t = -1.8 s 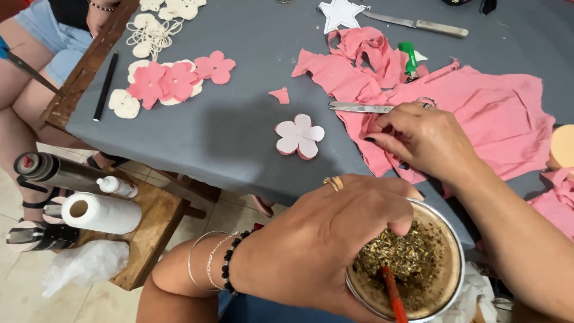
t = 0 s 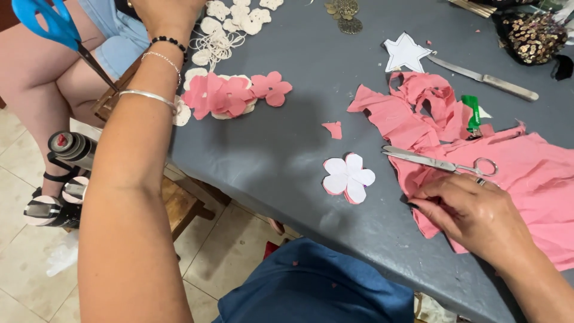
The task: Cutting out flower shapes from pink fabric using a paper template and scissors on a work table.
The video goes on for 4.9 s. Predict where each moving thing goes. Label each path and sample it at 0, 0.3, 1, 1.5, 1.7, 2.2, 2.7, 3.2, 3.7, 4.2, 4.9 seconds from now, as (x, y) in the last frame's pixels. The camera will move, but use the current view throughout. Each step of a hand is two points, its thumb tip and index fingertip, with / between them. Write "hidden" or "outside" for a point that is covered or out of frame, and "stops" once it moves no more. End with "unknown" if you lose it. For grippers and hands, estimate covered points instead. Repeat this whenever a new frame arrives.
white paper flower template: (348, 177) (348, 177) (348, 177) (361, 171) (463, 137) (459, 144) (454, 149) (438, 165) (440, 164) (431, 84) (438, 147)
pink fabric flower cutout: (345, 195) (345, 195) (345, 195) (361, 192) (454, 158) (445, 156) (436, 160) (449, 156) (463, 152) hidden hidden
small metal sewing pin: hidden hidden hidden hidden hidden hidden (457, 150) (443, 164) (443, 168) (385, 169) hidden
right hand: (416, 204)/(423, 195) (414, 203)/(423, 192) (411, 202)/(418, 194) (399, 200)/(393, 178) (549, 159)/(513, 134) (463, 160)/(485, 139) (470, 163)/(471, 170) (473, 185)/(453, 176) (441, 171)/(462, 174) (389, 173)/(401, 174) (445, 158)/(464, 147)

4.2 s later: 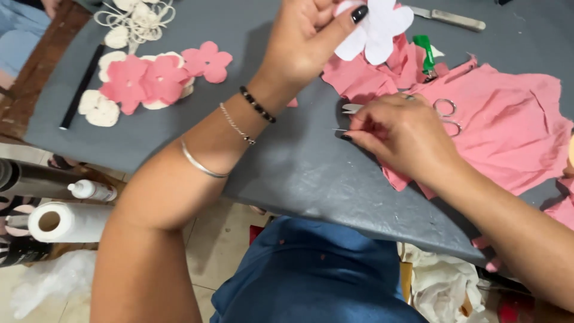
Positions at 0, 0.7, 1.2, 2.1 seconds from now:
white paper flower template: (372, 25) (391, 96) (420, 75) hidden
pink fabric flower cutout: hidden hidden (378, 46) (394, 84)
left hand: (361, 10)/outside (386, 82)/(400, 72) (370, 59)/(382, 30) (372, 78)/(389, 72)
right hand: (347, 133)/(359, 132) (400, 106)/(416, 91) (428, 79)/(426, 86) (414, 86)/(411, 78)

